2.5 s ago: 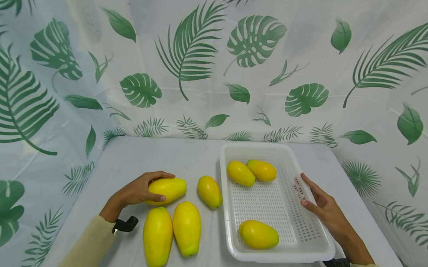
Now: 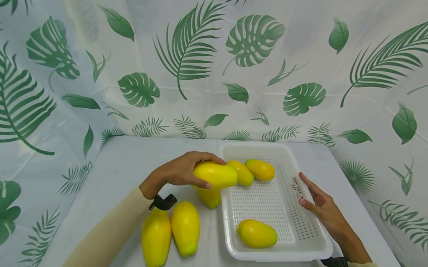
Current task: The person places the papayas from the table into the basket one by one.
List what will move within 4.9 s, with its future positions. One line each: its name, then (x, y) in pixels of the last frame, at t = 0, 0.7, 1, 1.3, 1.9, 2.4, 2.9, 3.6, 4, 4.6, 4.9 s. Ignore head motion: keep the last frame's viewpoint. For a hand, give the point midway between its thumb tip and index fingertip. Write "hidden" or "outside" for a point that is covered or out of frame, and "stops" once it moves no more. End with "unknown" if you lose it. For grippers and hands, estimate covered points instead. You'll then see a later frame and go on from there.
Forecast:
large yellow papaya: (215, 175) (235, 181) (237, 182) (242, 185) (253, 195) (267, 191) stops
left hand: (226, 175) (245, 181) (247, 184) (253, 186) (253, 183) (238, 178) (224, 175) (218, 177) (217, 180) (217, 188) (217, 188)

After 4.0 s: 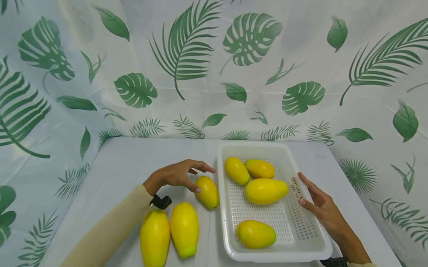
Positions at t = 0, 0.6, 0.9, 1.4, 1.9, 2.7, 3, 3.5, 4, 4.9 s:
small yellow papaya: (207, 192) (206, 193) (206, 194) (205, 195) (203, 189) (203, 193) (208, 193) (222, 195) (230, 195) (239, 208)
left hand: (215, 181) (216, 188) (215, 189) (214, 191) (211, 186) (211, 190) (216, 189) (230, 191) (239, 192) (230, 189)

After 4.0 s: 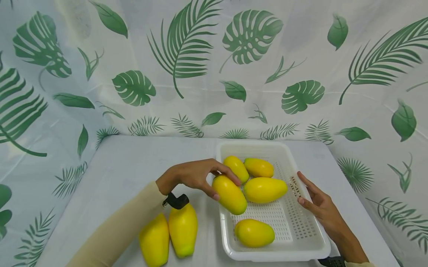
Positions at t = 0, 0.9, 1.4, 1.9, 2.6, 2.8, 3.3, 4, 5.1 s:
small yellow papaya: (229, 194) (241, 207) stops
left hand: (238, 191) (230, 188) (217, 193) (208, 202) (199, 217) (198, 220) (196, 221) (198, 221) (200, 215)

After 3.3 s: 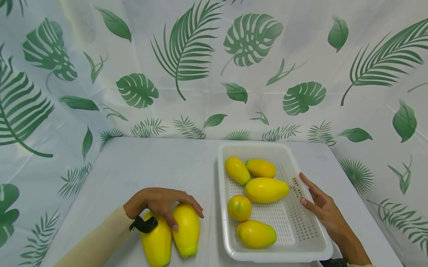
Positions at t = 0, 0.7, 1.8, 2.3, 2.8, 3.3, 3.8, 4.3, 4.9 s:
large yellow papaya: (186, 229) (189, 230) (191, 225) (198, 221) (214, 213) (229, 209) (244, 200) (254, 198) (262, 196)
left hand: (198, 221) (200, 221) (202, 216) (209, 211) (222, 203) (235, 198) (248, 191) (259, 189) (266, 187)

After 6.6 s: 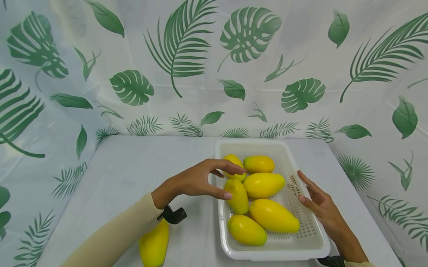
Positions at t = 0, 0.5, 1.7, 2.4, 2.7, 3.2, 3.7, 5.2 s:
large yellow papaya: (154, 240) (154, 240) (154, 240) (154, 240) (154, 240) (153, 238) (154, 236) (175, 218)
left hand: (245, 183) (231, 186) (197, 202) (181, 213) (179, 216) (175, 220) (170, 221) (187, 205)

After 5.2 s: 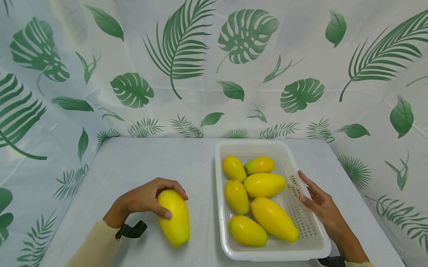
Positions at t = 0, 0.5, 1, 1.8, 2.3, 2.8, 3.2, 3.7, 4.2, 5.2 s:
large yellow papaya: (173, 217) (182, 205) (194, 191) (213, 179) (223, 173) (230, 166) (240, 164) (252, 160) (256, 157) (257, 157)
left hand: (186, 205) (193, 193) (206, 180) (223, 168) (232, 162) (239, 156) (248, 153) (259, 149) (263, 146) (265, 144)

